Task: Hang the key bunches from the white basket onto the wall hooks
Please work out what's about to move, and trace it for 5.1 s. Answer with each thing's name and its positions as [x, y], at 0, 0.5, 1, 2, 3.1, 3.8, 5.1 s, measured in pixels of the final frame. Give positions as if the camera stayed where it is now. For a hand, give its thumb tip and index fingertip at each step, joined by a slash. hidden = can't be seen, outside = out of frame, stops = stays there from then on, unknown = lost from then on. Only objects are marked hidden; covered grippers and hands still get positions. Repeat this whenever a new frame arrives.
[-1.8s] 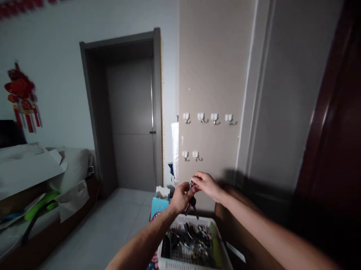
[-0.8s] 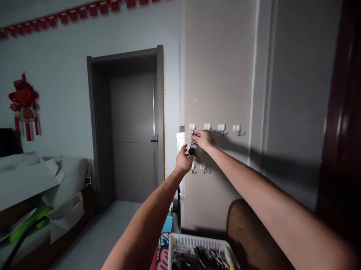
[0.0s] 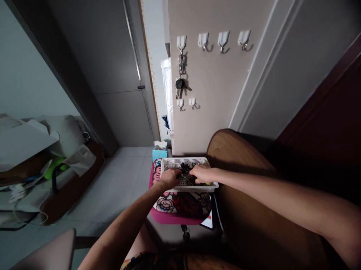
key bunch with silver clip and several long keys: hidden hidden hidden [184, 160] [202, 73] [199, 80] [199, 80]
left hand: [178, 181]/[183, 175] [182, 176]/[183, 177] [181, 163]/[182, 163] [183, 148]/[183, 145] [186, 117]/[188, 112] [178, 163]/[181, 159] [179, 164]/[180, 167]
right hand: [196, 182]/[192, 179] [196, 182]/[193, 181] [190, 177]/[188, 173] [190, 164]/[190, 165] [204, 53]/[203, 55] [199, 135]/[195, 134] [199, 176]/[196, 173]

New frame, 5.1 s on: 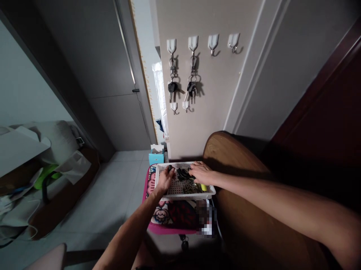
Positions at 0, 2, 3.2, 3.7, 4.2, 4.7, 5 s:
key bunch with oval ring and brass wheel charm: hidden hidden hidden [188, 176] [184, 165] [189, 153] [186, 152]
key bunch with yellow-green tag and white charm: [202, 185] [187, 176] [188, 175] [185, 175] stops
right hand: [195, 181]/[192, 178] [195, 181]/[194, 178] [199, 176]/[198, 179] [194, 182]/[190, 178] [183, 159]/[186, 163] [191, 141]/[191, 146] [193, 144]/[191, 146]

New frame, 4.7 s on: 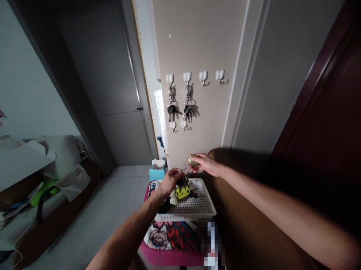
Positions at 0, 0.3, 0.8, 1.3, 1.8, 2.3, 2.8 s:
key bunch with oval ring and brass wheel charm: [188, 170] [184, 169] [189, 156] [202, 100] stops
left hand: [184, 173]/[183, 175] [182, 165]/[182, 166] [186, 143]/[188, 142] [189, 127]/[189, 124] [182, 147]/[183, 144] [177, 200]/[180, 194] [176, 200]/[179, 188]
right hand: [189, 158]/[189, 163] [191, 161]/[190, 162] [192, 141]/[191, 145] [206, 82]/[205, 84] [209, 102]/[207, 100] [190, 192]/[187, 192] [190, 194]/[183, 186]

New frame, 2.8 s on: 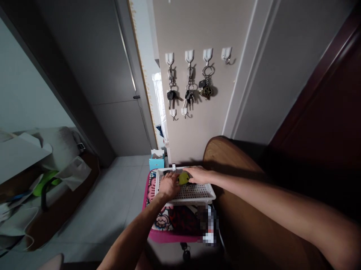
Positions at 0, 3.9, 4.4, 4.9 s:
key bunch with yellow-green tag and white charm: [183, 178] [191, 190] stops
left hand: [177, 187]/[180, 176] [182, 189]/[184, 186] stops

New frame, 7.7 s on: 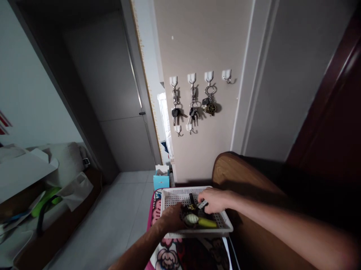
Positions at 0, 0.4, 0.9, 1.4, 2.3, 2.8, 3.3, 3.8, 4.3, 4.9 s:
small bunch of black-headed keys: hidden hidden hidden hidden [207, 210] [204, 200] [211, 139] [229, 85] [225, 94] [225, 94]
key bunch with yellow-green tag and white charm: [200, 221] [195, 220] [205, 206] [202, 201] [180, 205] [187, 218] [187, 218] [187, 218] [187, 218] [192, 220]
black car key fob with strap: hidden hidden [180, 199] [174, 195] [180, 225] stops
left hand: [188, 228]/[185, 210] [188, 228]/[185, 216] [181, 201]/[181, 195] [175, 191]/[175, 189] [172, 199]/[174, 189] [183, 200]/[187, 191] [206, 151]/[206, 144] [219, 128]/[220, 120] [197, 164]/[198, 156] [188, 212]/[186, 207]
right hand: [208, 213]/[200, 207] [205, 231]/[203, 218] [202, 204]/[205, 202] [203, 197]/[206, 200] [214, 213]/[208, 213] [203, 192]/[203, 195] [212, 130]/[210, 133] [231, 78]/[229, 81] [232, 102]/[227, 98] [203, 210]/[198, 206]

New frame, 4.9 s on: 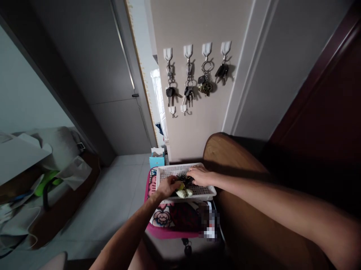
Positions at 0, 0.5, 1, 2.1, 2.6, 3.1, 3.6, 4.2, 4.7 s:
key bunch with yellow-green tag and white charm: [183, 188] [179, 183] [180, 168] [187, 148] [186, 128] stops
black car key fob with strap: [173, 192] [173, 192] [173, 192] [173, 192] [173, 192] [173, 192] [178, 193] [175, 172] [176, 152]
left hand: [180, 184]/[179, 181] [177, 178]/[175, 170] [178, 163]/[178, 164] [183, 137]/[185, 135] [183, 137]/[183, 132] [177, 176]/[178, 170] [173, 196]/[175, 194] [172, 175]/[174, 173] [176, 159]/[178, 152]
right hand: [193, 182]/[189, 179] [182, 166]/[180, 169] [187, 150]/[185, 152] [189, 129]/[187, 132] [187, 114]/[187, 115] [191, 129]/[188, 127] [190, 193]/[188, 195] [184, 166]/[184, 168] [181, 142]/[181, 144]

